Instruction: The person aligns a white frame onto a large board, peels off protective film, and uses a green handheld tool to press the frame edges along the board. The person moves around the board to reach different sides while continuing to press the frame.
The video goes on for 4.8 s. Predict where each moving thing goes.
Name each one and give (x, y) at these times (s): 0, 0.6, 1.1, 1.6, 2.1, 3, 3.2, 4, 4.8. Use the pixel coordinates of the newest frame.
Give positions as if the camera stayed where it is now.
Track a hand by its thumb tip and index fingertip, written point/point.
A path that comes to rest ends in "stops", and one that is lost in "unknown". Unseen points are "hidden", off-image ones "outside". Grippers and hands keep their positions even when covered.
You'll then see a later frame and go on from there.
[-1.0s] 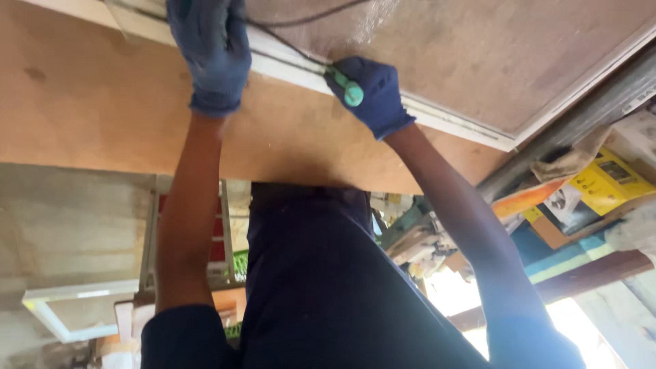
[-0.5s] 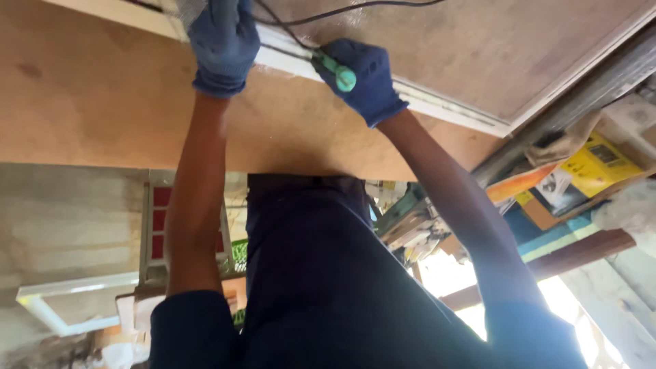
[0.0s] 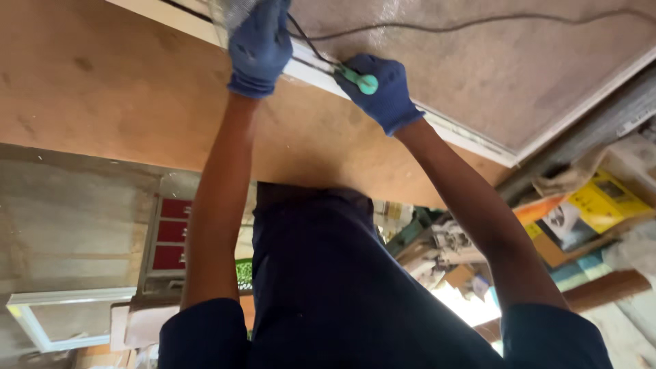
green spline roller tool: (359, 79) (432, 90) (403, 164) (406, 130) (420, 127) (377, 107) (317, 91) (104, 26) outside
large white screen frame: (441, 21) (441, 21) (441, 21) outside outside outside stops
black rubber spline cord: (451, 28) (550, 150) (516, 175) (526, 95) (576, 127) (506, 190) (495, 241) (337, 143) (337, 143)
translucent mesh sheet: (461, 46) (461, 46) (461, 46) (461, 46) outside (512, 302) (512, 302) outside outside
left hand: (277, 11)/(276, 3) (326, 56)/(332, 46) (265, 94)/(262, 82) outside (225, 27)/(213, 15) (220, 95)/(215, 89) (259, 128)/(263, 116) outside outside
right hand: (329, 70)/(340, 66) (410, 94)/(420, 86) (383, 159)/(391, 149) (390, 127)/(427, 106) (392, 133)/(405, 124) (332, 118)/(351, 76) (283, 121)/(277, 77) (11, 39)/outside outside

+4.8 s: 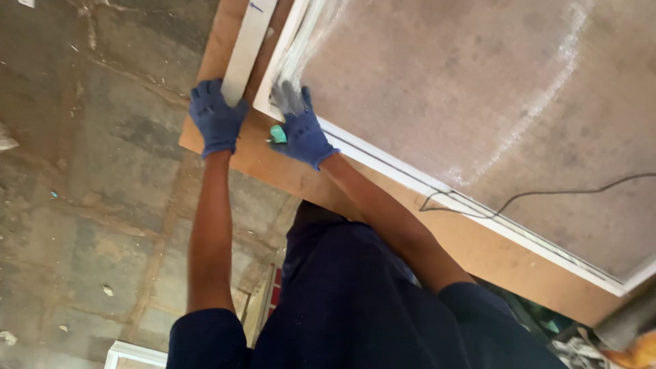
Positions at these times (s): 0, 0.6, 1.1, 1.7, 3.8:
green spline roller tool: (278, 134) (264, 126) (262, 122) (255, 122) (471, 207)
translucent mesh sheet: (492, 92) (503, 86) (515, 100) stops
long white profile bar: (253, 31) (259, 15) (363, 15) (441, 9) (285, 72)
left hand: (243, 99)/(220, 81) (248, 111)/(219, 94) (340, 123)/(323, 78) (410, 102)/(396, 57) (283, 86)/(274, 74)
right hand: (269, 144)/(272, 119) (267, 143)/(259, 118) (324, 98)/(294, 70) (262, 143)/(247, 117) (440, 200)/(440, 190)

